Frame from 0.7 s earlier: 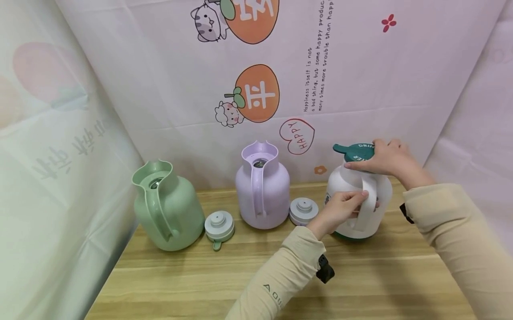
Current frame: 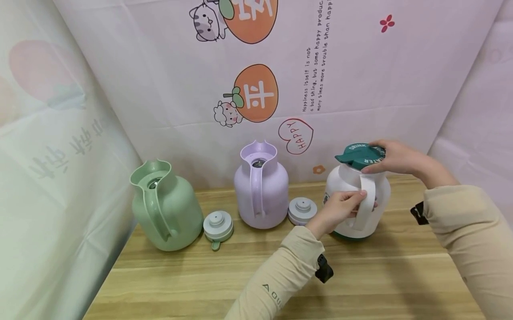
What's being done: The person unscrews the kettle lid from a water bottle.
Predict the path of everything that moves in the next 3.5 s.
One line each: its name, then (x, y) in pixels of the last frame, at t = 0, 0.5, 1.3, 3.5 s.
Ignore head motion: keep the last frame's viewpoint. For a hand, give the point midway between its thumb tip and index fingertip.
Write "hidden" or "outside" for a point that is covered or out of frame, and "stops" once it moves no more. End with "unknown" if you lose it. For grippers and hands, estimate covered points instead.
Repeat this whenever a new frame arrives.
dark green kettle lid with gray stopper: (362, 156) (363, 157) (360, 154) (410, 156)
right hand: (372, 157) (384, 147) (364, 155) (413, 143)

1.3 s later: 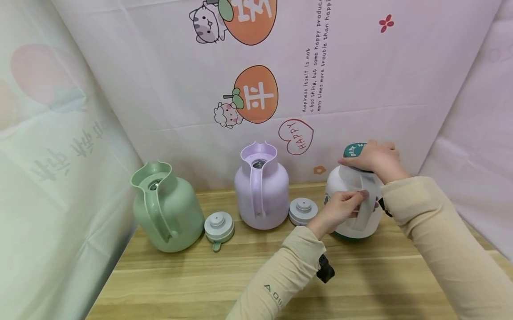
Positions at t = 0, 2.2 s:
dark green kettle lid with gray stopper: (360, 154) (411, 156)
right hand: (364, 155) (414, 143)

